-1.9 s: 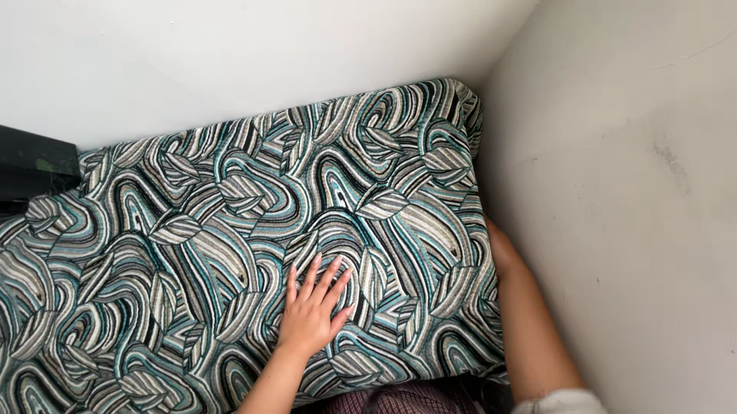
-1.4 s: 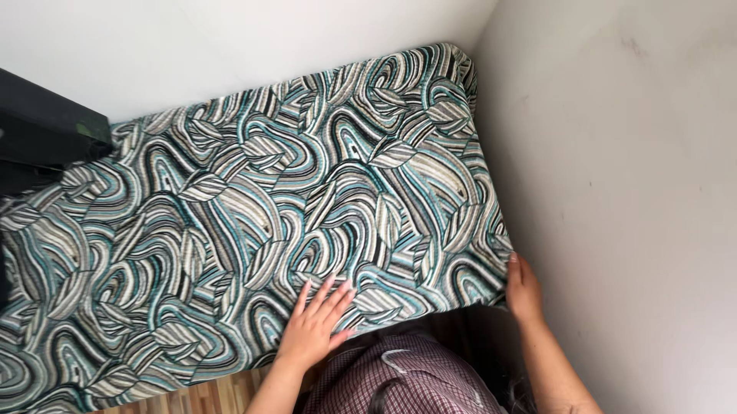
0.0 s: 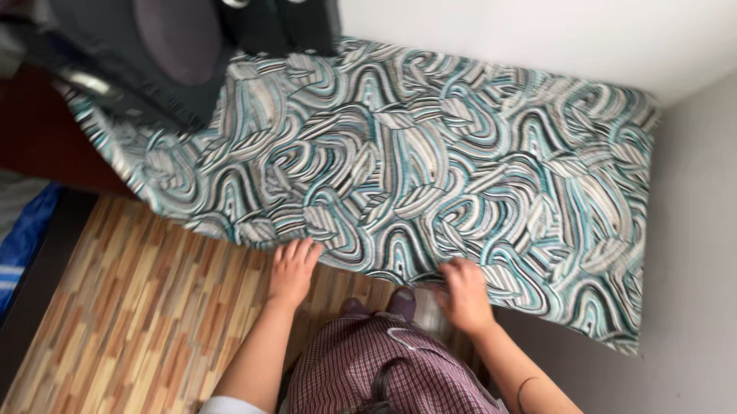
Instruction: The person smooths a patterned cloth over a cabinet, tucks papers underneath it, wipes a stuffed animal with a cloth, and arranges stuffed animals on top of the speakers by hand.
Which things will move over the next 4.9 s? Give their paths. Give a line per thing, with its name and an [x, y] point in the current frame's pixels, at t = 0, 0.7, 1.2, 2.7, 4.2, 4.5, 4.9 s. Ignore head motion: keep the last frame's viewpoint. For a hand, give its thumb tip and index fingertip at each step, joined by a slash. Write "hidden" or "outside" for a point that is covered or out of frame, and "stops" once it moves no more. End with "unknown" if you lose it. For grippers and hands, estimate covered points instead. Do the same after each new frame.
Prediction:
swirl-patterned cloth: [368, 173] [346, 187] [291, 190] [161, 177] [196, 151] [231, 153] [250, 167]
left hand: [307, 263]/[318, 245] [215, 238]/[218, 236] [115, 252]/[118, 249] outside [57, 82]/[60, 80] [110, 51]/[121, 59] [119, 47]/[138, 58]
right hand: [438, 294]/[443, 265] [304, 270]/[305, 261] [172, 267]/[176, 252] outside [63, 97]/[66, 72] [85, 70]/[93, 48] [109, 67]/[119, 48]

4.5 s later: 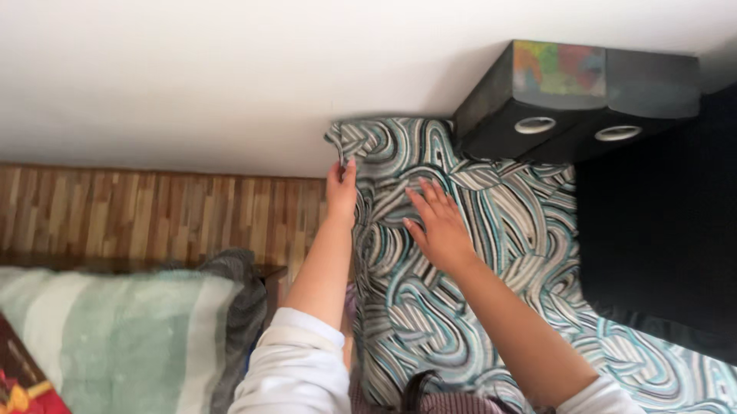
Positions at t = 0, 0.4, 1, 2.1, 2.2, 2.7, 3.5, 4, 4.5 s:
swirl-patterned cloth: [507, 259] [548, 272] [577, 213] stops
left hand: [352, 164]/[342, 164] [352, 154]/[358, 157] [359, 144]/[354, 139] [407, 329]/[408, 292] [389, 331]/[384, 292] [594, 412]/[615, 370] [733, 394]/outside outside outside
right hand: [406, 226]/[410, 193] [445, 219]/[453, 190] [438, 208]/[447, 179] [516, 373]/[538, 342] [585, 398]/[616, 372] outside/[704, 390] outside outside outside

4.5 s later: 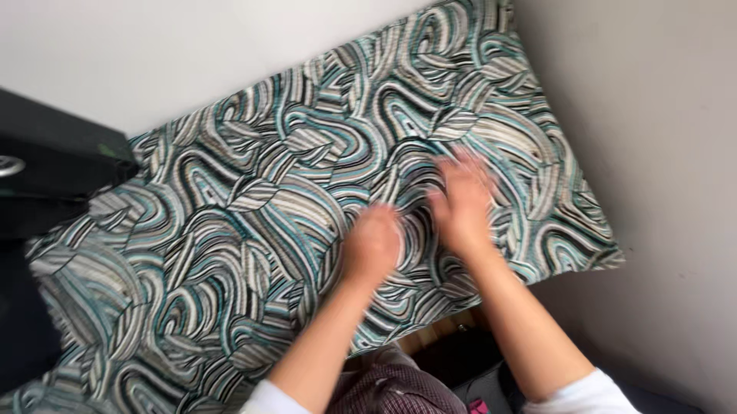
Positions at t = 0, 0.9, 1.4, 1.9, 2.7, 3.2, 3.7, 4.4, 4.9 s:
left hand: [393, 225]/[394, 213] [308, 206]/[275, 180] [309, 370]/[303, 335] outside outside outside outside outside outside
right hand: [436, 200]/[444, 167] [601, 227]/[627, 207] [364, 318]/[360, 289] outside outside outside outside outside outside

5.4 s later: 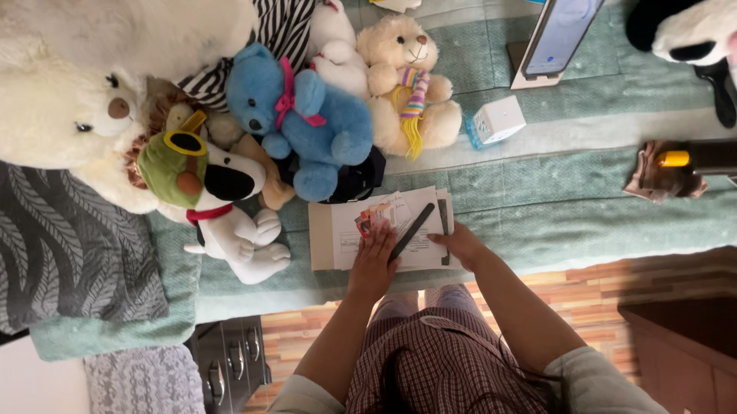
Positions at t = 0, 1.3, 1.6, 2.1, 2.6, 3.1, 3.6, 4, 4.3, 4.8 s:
stack of white papers with cards and nail file: [383, 231] [617, 320] outside outside outside outside outside outside outside outside
left hand: [398, 260]/[391, 230] [570, 397]/[588, 393] outside outside outside outside outside outside outside outside
right hand: [429, 237]/[430, 231] [622, 355]/[616, 338] outside outside outside outside outside outside outside outside

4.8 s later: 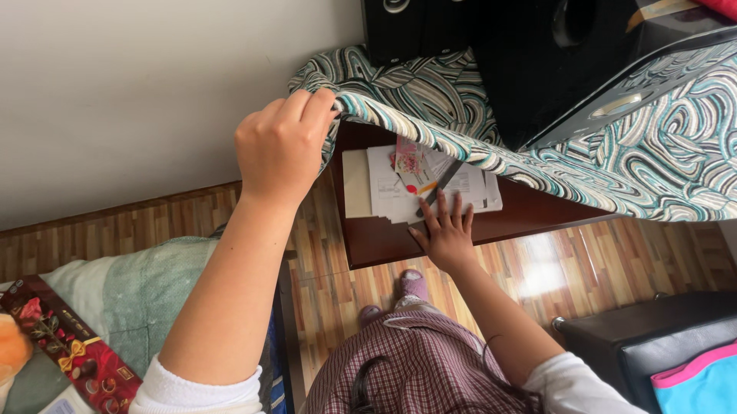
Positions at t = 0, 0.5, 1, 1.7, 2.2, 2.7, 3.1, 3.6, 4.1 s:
swirl-patterned cloth: [576, 167] [556, 162] [510, 167] [419, 199] stops
stack of white papers with cards and nail file: [420, 182] [398, 157] hidden hidden hidden hidden hidden hidden hidden
left hand: [337, 110]/[324, 105] [325, 122]/[314, 113] [313, 265]/[319, 252] [253, 397]/[247, 383] outside outside outside outside outside
right hand: [413, 232]/[424, 199] [430, 187]/[441, 158] [415, 292]/[408, 279] [351, 307]/[343, 274] outside outside outside outside outside

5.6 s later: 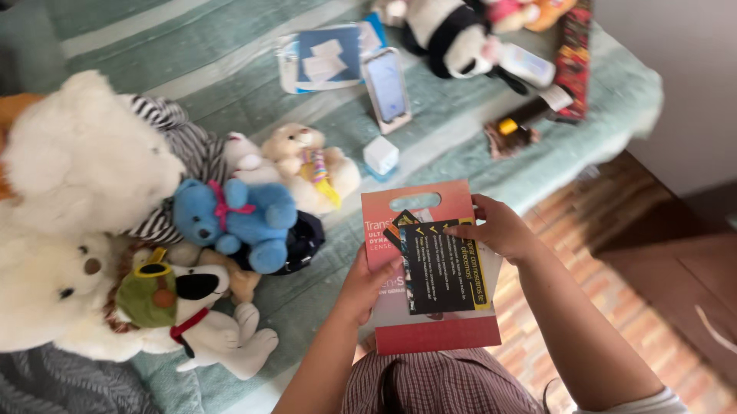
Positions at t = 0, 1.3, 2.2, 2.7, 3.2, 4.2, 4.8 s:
pink paper bag with black leaflets: [428, 267] outside outside outside outside outside hidden
left hand: [399, 260]/[388, 239] outside outside outside outside outside outside
right hand: [452, 233]/[455, 209] outside outside outside outside outside outside

